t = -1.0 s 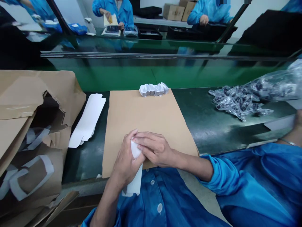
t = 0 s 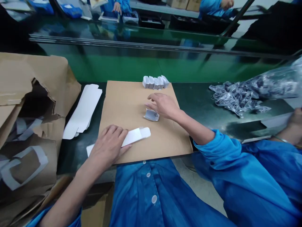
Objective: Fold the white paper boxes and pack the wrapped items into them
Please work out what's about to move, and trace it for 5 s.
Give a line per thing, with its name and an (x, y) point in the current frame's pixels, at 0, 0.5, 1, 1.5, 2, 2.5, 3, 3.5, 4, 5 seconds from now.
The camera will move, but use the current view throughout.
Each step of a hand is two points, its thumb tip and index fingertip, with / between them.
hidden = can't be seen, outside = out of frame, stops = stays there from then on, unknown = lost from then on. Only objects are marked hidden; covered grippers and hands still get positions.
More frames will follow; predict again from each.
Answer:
white paper box: (122, 139) (125, 140) (123, 142) (123, 141) (127, 137) (211, 123) (219, 126) (219, 126) hidden hidden
white paper box: (83, 111) (83, 111) (83, 111) (83, 111) (83, 111) (85, 106) (142, 118) (145, 142) (153, 118) (140, 151)
small wrapped item: (151, 115) (149, 118) (152, 126) (147, 133) hidden hidden hidden hidden hidden hidden
left hand: (129, 142)/(128, 134) (136, 139)/(143, 127) (131, 142)/(143, 139) (130, 144)/(146, 142) (140, 137)/(146, 127) (87, 120)/(84, 113) (153, 159)/(141, 138) (131, 143)/(131, 136) (123, 137)/(116, 121) (147, 144)/(135, 129)
right hand: (147, 105)/(148, 101) (152, 123)/(150, 112) (154, 129)/(152, 122) (148, 140)/(142, 124) (145, 136)/(143, 117) (202, 99)/(201, 99) (140, 122)/(138, 120) (150, 152)/(143, 132) (153, 131)/(155, 115) (140, 137)/(139, 132)

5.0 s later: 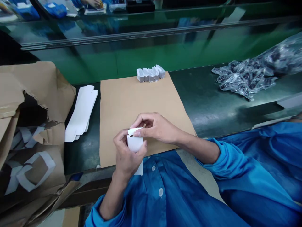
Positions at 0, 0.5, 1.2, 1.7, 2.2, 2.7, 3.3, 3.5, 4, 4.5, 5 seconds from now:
white paper box: (136, 149) (135, 158) (128, 140) (131, 146) (123, 132) (120, 131) (119, 138) (112, 142) (120, 145) (201, 115) (201, 115)
white paper box: (81, 113) (81, 113) (81, 113) (81, 113) (81, 113) (81, 113) (81, 113) (81, 113) (81, 113) (81, 109) (131, 115)
small wrapped item: (140, 75) (140, 75) hidden hidden (157, 110) (159, 110) (145, 125) (144, 128) hidden hidden hidden
left hand: (144, 141)/(128, 128) (142, 145)/(129, 125) (111, 117)/(111, 114) (118, 140)/(133, 129) (126, 137)/(123, 124) (135, 130)/(145, 128) (136, 139)/(146, 136) (132, 140)/(143, 137) (139, 143)/(148, 139) (86, 119)/(86, 113) (130, 140)/(126, 130)
right hand: (131, 136)/(132, 131) (139, 144)/(131, 140) (139, 79)/(129, 70) (141, 79)/(136, 77) (153, 106)/(152, 99) (162, 115)/(158, 106) (149, 137)/(138, 127) (150, 132)/(146, 113) (141, 140)/(133, 119) unknown

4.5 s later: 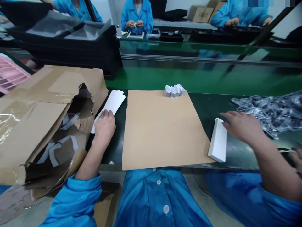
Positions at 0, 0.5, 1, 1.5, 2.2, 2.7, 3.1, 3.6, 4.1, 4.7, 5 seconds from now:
white paper box: (110, 107) (154, 122) (163, 145) (163, 148) (158, 136) (154, 154) (158, 155) (155, 159) (144, 144) (143, 143) (137, 142)
small wrapped item: (168, 91) (168, 91) (168, 91) (168, 91) (168, 91) (168, 91) (168, 91) (168, 91) (166, 92) (176, 130) (178, 125)
left hand: (112, 116)/(112, 112) (148, 144)/(149, 135) (144, 138)/(143, 134) (145, 145)/(146, 140) (162, 146)/(143, 125) (160, 149)/(156, 137) (162, 150)/(148, 127) (160, 149)/(154, 128) (133, 121)/(131, 118) (142, 151)/(152, 144) (147, 143)/(143, 131)

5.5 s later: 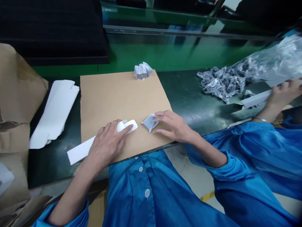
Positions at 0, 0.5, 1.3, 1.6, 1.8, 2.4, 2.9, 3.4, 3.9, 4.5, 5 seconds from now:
white paper box: (101, 142) (102, 142) (105, 137) (147, 123) (177, 113) (177, 113) hidden hidden hidden hidden hidden
white paper box: (55, 113) (55, 113) (55, 113) (55, 105) (54, 107) (123, 144) (124, 144) (104, 139) (117, 151) (116, 152) (119, 153)
small wrapped item: (150, 122) (143, 126) hidden hidden hidden hidden hidden hidden hidden hidden hidden
left hand: (124, 135)/(131, 126) (121, 139)/(128, 141) (112, 137)/(110, 124) (60, 123)/(57, 116) (57, 123)/(60, 121) (100, 144)/(102, 139) (99, 142)/(102, 139) (123, 134)/(95, 117) (127, 141)/(117, 131) (129, 141)/(106, 118) (132, 140)/(119, 117)
right hand: (155, 130)/(152, 121) (145, 132)/(143, 124) (129, 122)/(124, 110) unknown

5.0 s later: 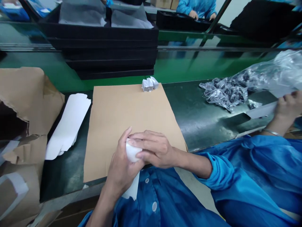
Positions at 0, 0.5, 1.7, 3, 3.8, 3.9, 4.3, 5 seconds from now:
white paper box: (133, 165) (130, 155) (123, 149) (127, 142) (203, 124) stops
white paper box: (68, 125) (68, 125) (68, 125) (68, 125) (97, 117) (127, 122) (136, 151) (122, 141)
small wrapped item: (154, 83) (153, 83) (160, 119) hidden hidden hidden hidden hidden
left hand: (142, 152)/(129, 129) (119, 126)/(117, 123) (135, 149)/(148, 138) (147, 145)/(151, 137) (98, 140)/(95, 130) (127, 154)/(123, 141) (117, 149)/(117, 147) (126, 158)/(100, 137)
right hand: (137, 156)/(127, 146) (157, 87)/(149, 75) (163, 125)/(159, 117) (146, 132)/(147, 116) (131, 141)/(129, 122) (128, 133)/(125, 124) (146, 160)/(138, 138) (137, 152)/(135, 132)

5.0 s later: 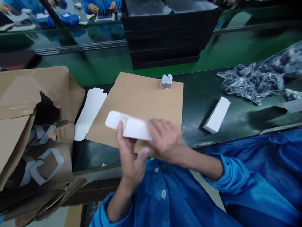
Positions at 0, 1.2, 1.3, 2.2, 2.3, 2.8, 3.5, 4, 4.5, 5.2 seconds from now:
white paper box: (133, 127) (139, 156) (138, 158) (134, 131) (133, 130) (127, 134) (122, 138) (125, 138) (193, 107) (212, 114)
small wrapped item: (169, 81) (169, 81) (169, 81) (169, 87) (168, 93) (159, 106) (149, 134) (151, 128) hidden hidden
brown cardboard sheet: (142, 110) (142, 110) (142, 110) (142, 110) (142, 110) (142, 110) (142, 110) (142, 110) (142, 110) (151, 124)
left hand: (136, 142)/(114, 122) (149, 146)/(124, 123) (146, 147)/(131, 124) (126, 127)/(116, 112) (135, 135)/(136, 120) (146, 138)/(149, 125) (140, 141)/(149, 143) (145, 137)/(151, 133) (101, 109)/(91, 97) (89, 106)/(81, 102)
right hand: (147, 139)/(144, 121) (139, 139)/(133, 137) (140, 144)/(133, 138) (170, 91)/(174, 92) (170, 97)/(174, 99) (161, 110)/(164, 103) (153, 137)/(146, 125) (151, 131)/(151, 113) (202, 95)/(200, 84) (167, 139)/(158, 125)

